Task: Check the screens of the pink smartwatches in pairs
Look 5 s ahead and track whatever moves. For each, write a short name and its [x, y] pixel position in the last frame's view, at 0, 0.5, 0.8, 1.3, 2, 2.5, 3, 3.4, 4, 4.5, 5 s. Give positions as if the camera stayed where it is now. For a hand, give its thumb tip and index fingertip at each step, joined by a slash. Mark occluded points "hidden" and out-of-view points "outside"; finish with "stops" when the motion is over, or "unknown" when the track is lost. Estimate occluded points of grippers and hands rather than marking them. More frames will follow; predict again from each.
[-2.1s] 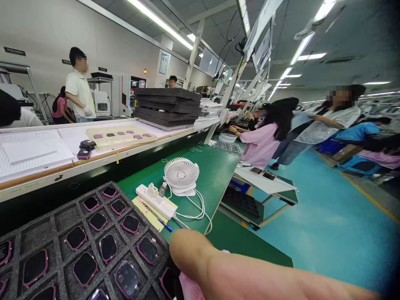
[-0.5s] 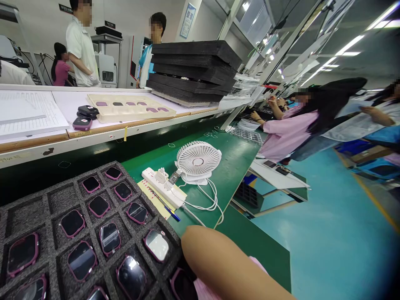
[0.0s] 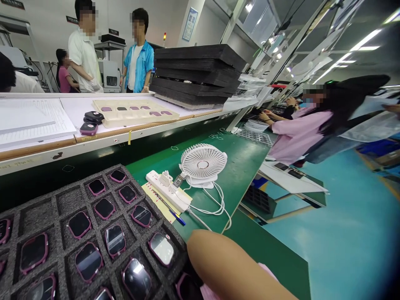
pink smartwatch: hidden [135, 157] [30, 220] [28, 228] [28, 218] outside outside outside outside outside outside

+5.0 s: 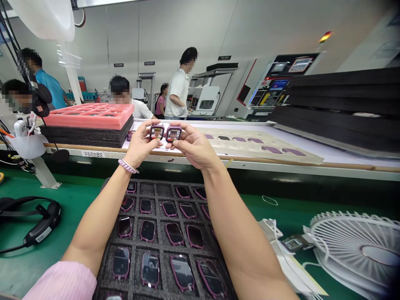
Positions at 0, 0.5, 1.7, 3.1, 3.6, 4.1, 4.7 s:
pink smartwatch: [157, 133] [157, 132] [158, 135] hidden hidden [128, 154] [152, 181]
pink smartwatch: [174, 134] [173, 135] [173, 136] [294, 81] hidden hidden [163, 182]
right hand: [171, 144]/[171, 126] [171, 144]/[170, 126] [172, 142]/[170, 128] [248, 91]/[229, 93] unknown

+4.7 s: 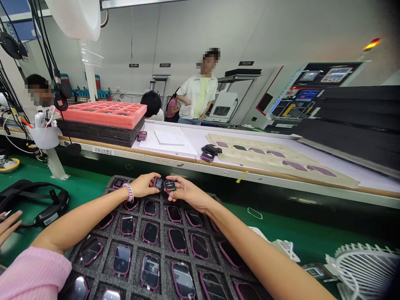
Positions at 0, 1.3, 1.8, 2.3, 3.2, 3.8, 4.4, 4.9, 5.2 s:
pink smartwatch: [159, 183] [153, 193] hidden hidden [154, 192] hidden hidden hidden hidden
pink smartwatch: [169, 186] [171, 196] [169, 195] [167, 194] [167, 194] hidden hidden hidden hidden
pink smartwatch: hidden hidden hidden hidden [169, 177] [157, 180] [157, 183] stops
pink smartwatch: hidden hidden hidden hidden [189, 185] [171, 183] [170, 187] stops
left hand: [158, 192]/[161, 178] [159, 205]/[158, 186] [163, 209]/[160, 190] [165, 202]/[166, 192] [174, 178]/[172, 176] [161, 188]/[161, 178] [161, 190]/[162, 178] stops
right hand: [169, 194]/[164, 179] [173, 200]/[179, 203] unknown

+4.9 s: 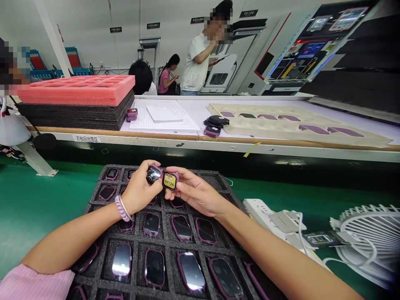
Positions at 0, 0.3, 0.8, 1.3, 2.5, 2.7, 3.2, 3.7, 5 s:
pink smartwatch: [170, 180] [171, 179] [171, 180] [172, 180] [171, 174] [176, 172] [174, 177] stops
left hand: [160, 180]/[159, 166] [159, 180]/[159, 166] [159, 180]/[159, 166] [160, 180]/[159, 166] [163, 176]/[157, 162] [158, 167]/[156, 161] [159, 170]/[157, 160] [162, 181]/[163, 166] [161, 183]/[163, 169]
right hand: [177, 184]/[167, 170] [178, 183]/[168, 169] [179, 184]/[169, 172] [178, 184]/[169, 171] [178, 175]/[167, 162] [181, 171]/[172, 164] [176, 177]/[171, 167] [175, 179]/[171, 169] [175, 184]/[171, 169]

